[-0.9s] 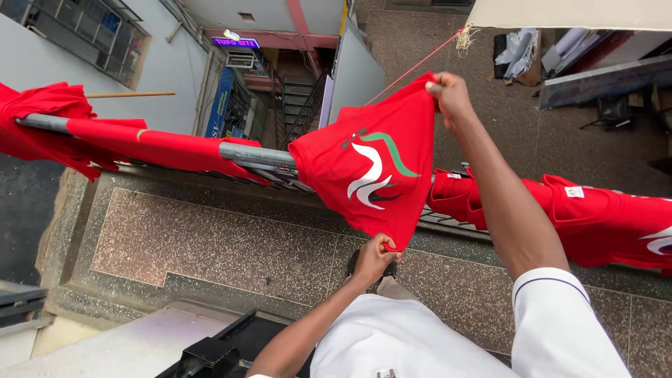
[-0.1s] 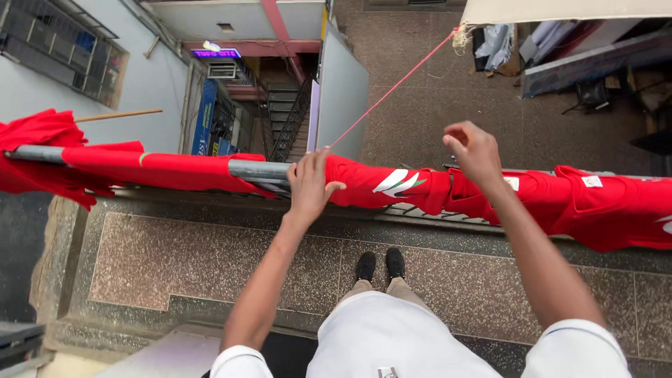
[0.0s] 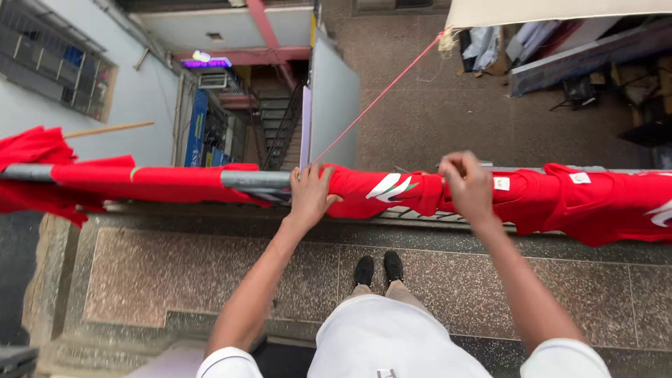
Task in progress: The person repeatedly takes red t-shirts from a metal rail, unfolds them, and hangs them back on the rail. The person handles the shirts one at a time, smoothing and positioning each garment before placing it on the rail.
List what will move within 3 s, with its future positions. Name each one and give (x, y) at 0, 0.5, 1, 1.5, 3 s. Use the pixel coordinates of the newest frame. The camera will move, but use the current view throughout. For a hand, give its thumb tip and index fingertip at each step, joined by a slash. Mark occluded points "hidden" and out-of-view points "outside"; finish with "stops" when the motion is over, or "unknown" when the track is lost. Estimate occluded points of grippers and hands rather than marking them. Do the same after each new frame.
red t-shirt with white and green logo: (380, 191) (366, 188) (367, 193) (368, 197) hidden
left hand: (339, 198)/(332, 167) (312, 194)/(317, 170) (308, 194)/(315, 171) (399, 203)/(406, 178) outside
right hand: (441, 164)/(441, 162) (422, 192)/(435, 196) (431, 198)/(432, 199) (454, 219)/(462, 215) outside

